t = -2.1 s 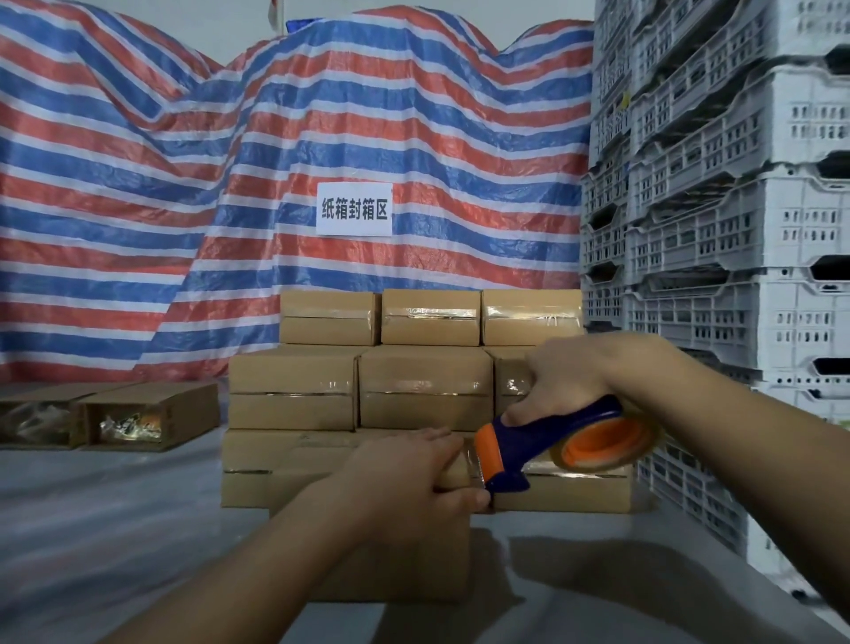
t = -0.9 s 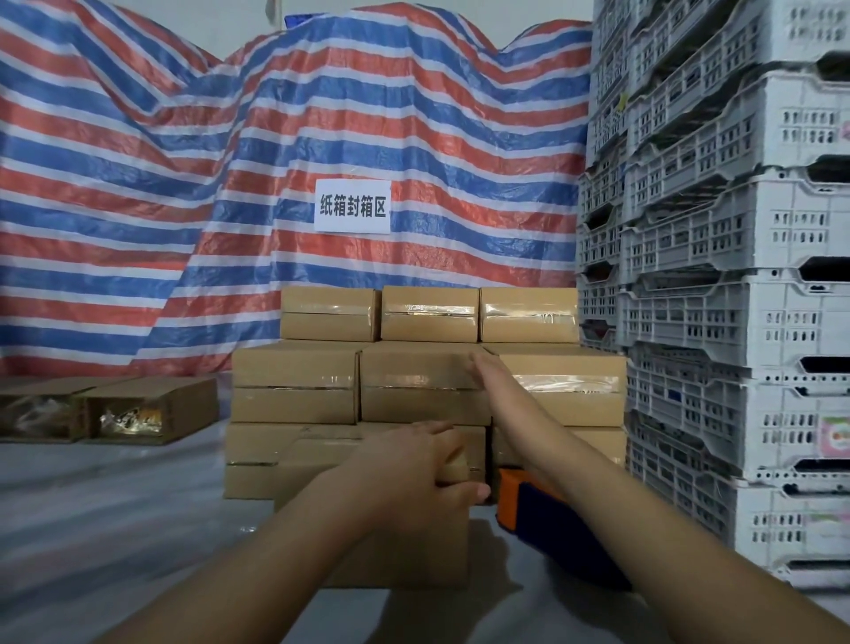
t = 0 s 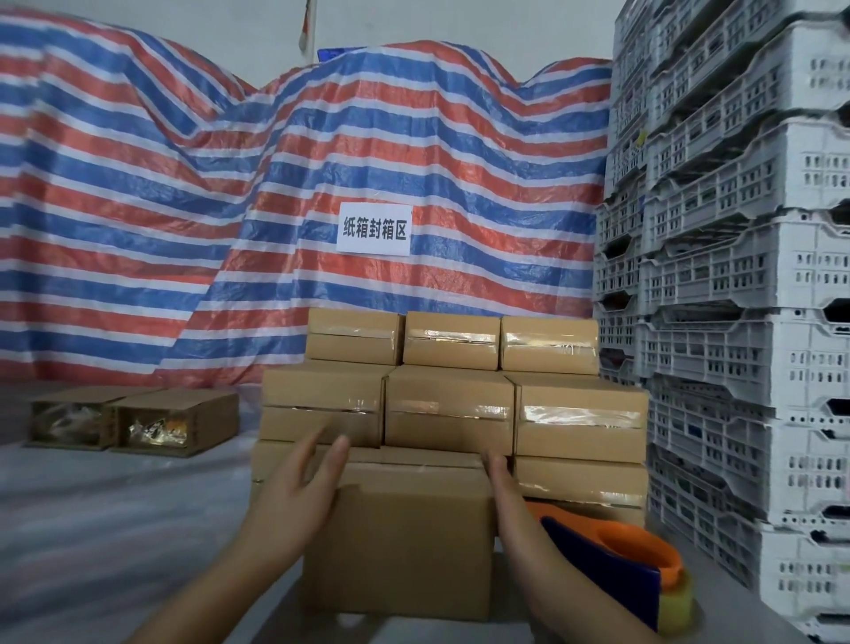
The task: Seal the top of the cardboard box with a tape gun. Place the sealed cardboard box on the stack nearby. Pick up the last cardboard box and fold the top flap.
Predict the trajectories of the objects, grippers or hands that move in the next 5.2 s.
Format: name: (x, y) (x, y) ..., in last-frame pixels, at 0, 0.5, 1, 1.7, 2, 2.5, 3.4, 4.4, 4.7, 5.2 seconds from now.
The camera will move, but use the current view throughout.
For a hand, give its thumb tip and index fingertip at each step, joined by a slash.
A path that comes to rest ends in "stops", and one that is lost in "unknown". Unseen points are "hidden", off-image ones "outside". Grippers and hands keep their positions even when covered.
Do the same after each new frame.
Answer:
brown cardboard box: (398, 536) (403, 537) (377, 357) (332, 327) (339, 341) stops
cardboard box with wrapped goods: (173, 421) (173, 421) (173, 421) (173, 421) (173, 421) (173, 421) (173, 424) (153, 433) (161, 447) (172, 458)
left hand: (346, 439)/(330, 412) (353, 506)/(345, 487) (301, 344)/(287, 322) (286, 270)/(285, 310) (291, 287)/(299, 320) (220, 339)/(232, 361) (126, 423)/(125, 425) (108, 417)/(101, 421) (82, 386)/(69, 398) (62, 393)/(74, 392)
right hand: (493, 449)/(484, 448) (426, 540)/(462, 474) (422, 334)/(451, 346) (347, 298)/(367, 317) (356, 302)/(376, 328) (373, 269)/(381, 297) (167, 420)/(187, 397) (168, 411)/(174, 402) (167, 399)/(173, 396) (210, 380)/(209, 391)

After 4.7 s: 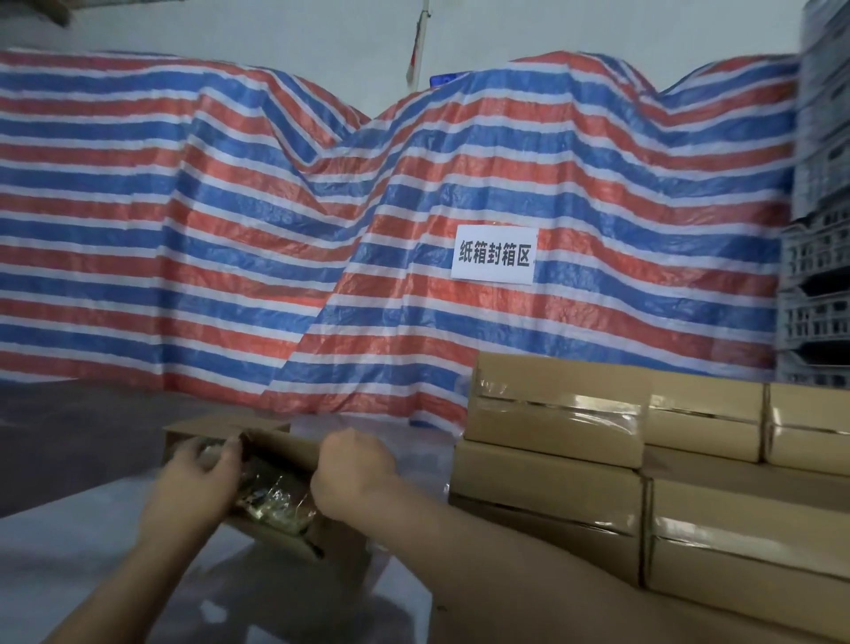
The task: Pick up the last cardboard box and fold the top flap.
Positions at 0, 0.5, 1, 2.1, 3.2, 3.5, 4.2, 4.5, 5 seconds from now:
cardboard box with wrapped goods: (292, 505) (334, 577) outside outside outside outside outside outside outside
left hand: (236, 442)/(218, 452) (235, 478)/(248, 475) outside (628, 609)/outside outside outside/(744, 628) outside outside outside
right hand: (325, 467)/(330, 461) (425, 475)/(430, 498) outside/(819, 575) outside outside outside outside outside outside

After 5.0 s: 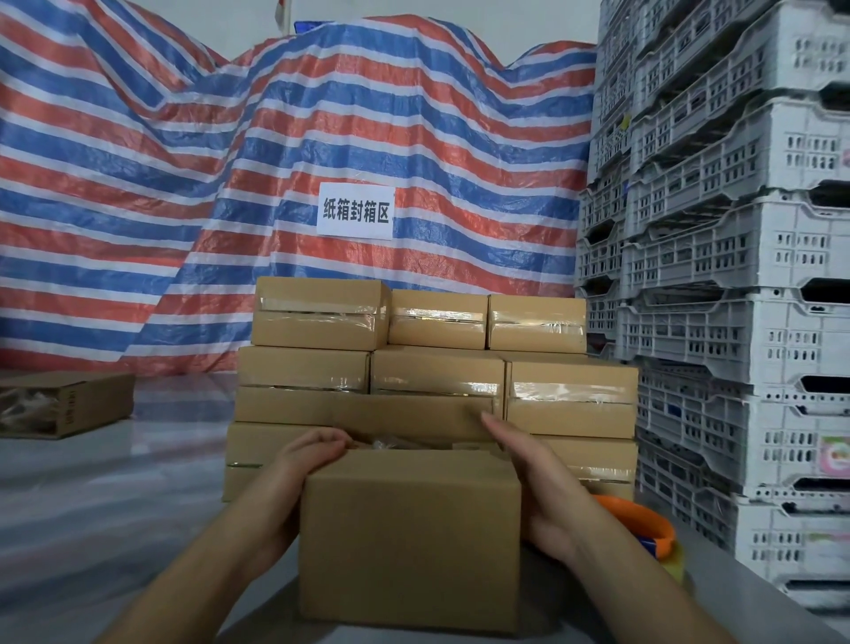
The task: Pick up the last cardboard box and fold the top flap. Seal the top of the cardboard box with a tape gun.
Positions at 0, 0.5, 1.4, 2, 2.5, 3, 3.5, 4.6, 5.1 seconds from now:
blue and orange tape gun: (641, 531) (641, 531) (641, 531) (588, 535) (590, 484) (465, 378) (429, 381) (407, 406) (397, 417)
left hand: (351, 447)/(363, 448) (345, 444)/(339, 393) (467, 460)/(462, 426) (456, 455)/(455, 428) (432, 422)/(443, 415) (351, 363)/(409, 408) (372, 357)/(387, 369) (285, 446)/(277, 459) (308, 473)/(307, 484)
right hand: (472, 417)/(459, 429) (462, 452)/(461, 404) (467, 441)/(454, 435) (544, 514)/(575, 502) (562, 436)/(603, 495) (467, 307)/(454, 354) (441, 315)/(440, 360) (390, 350)/(415, 385) (384, 351)/(412, 386)

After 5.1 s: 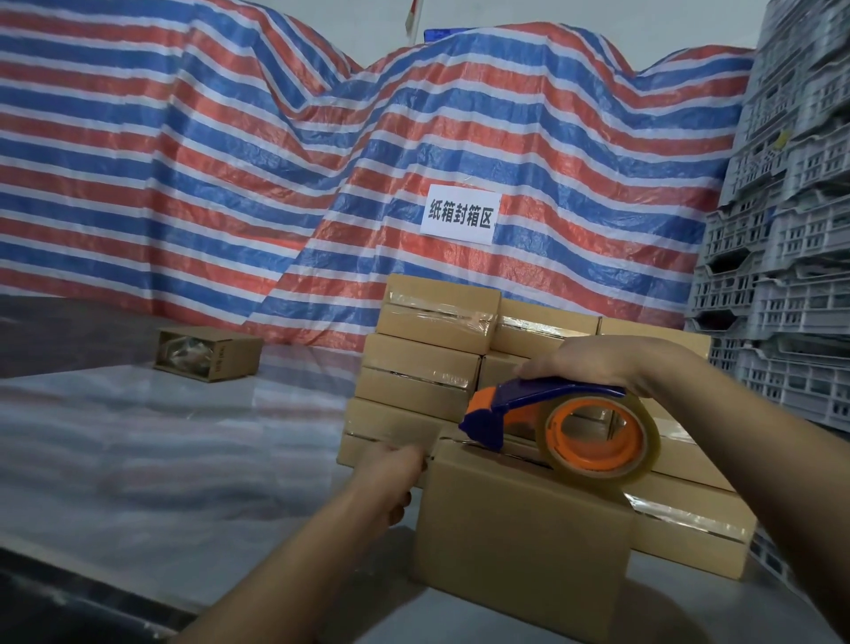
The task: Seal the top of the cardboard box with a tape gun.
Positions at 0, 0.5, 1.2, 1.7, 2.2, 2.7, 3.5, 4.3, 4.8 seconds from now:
blue and orange tape gun: (564, 428) (564, 428) (569, 423) (677, 442) (738, 475) (793, 483) outside (807, 576) outside
left hand: (421, 456)/(421, 465) (432, 462)/(430, 480) (459, 425)/(444, 453) (458, 431)/(449, 456) (493, 396)/(461, 420) (578, 500)/(551, 452) (657, 543)/(634, 467) (661, 544)/(645, 470) (661, 543)/(642, 478)
right hand: (508, 359)/(529, 397) (508, 362)/(526, 398) (503, 364)/(522, 400) (587, 376)/(623, 417) (621, 401)/(659, 437) (681, 406)/(712, 450) (739, 438)/(739, 484) (672, 503)/(738, 537) (677, 457)/(686, 501)

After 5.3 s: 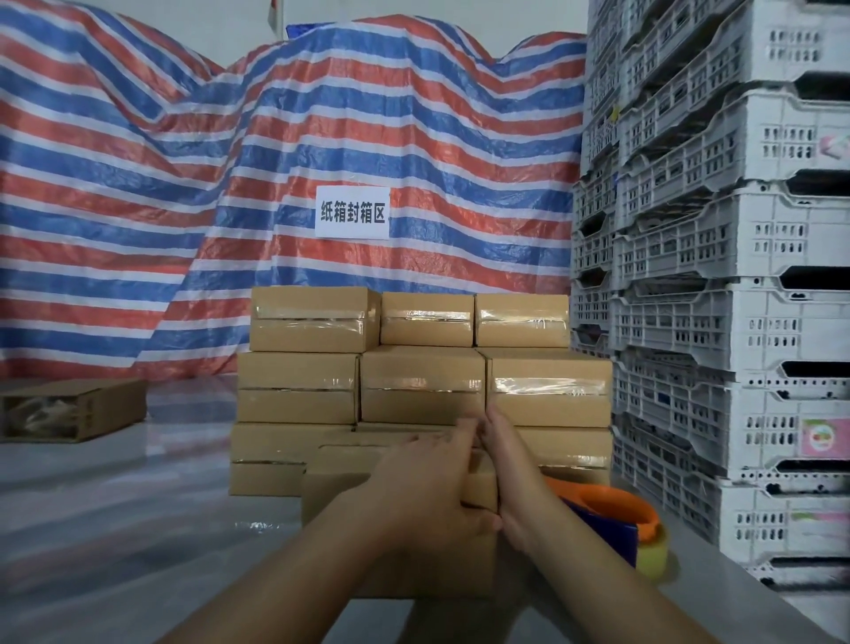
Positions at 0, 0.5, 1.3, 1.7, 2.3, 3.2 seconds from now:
cardboard box with wrapped goods: (401, 520) (398, 516) (401, 517) (457, 315) (443, 306) (424, 321)
left hand: (498, 515)/(485, 410) (349, 438)/(323, 394) (344, 487)/(340, 468) (413, 314)/(386, 279) (420, 295)/(403, 280) (394, 280)/(375, 267)
right hand: (484, 401)/(450, 416) (470, 442)/(478, 416) (436, 510)/(473, 442) (507, 298)/(510, 307) (474, 275)/(474, 293) (476, 285)/(485, 307)

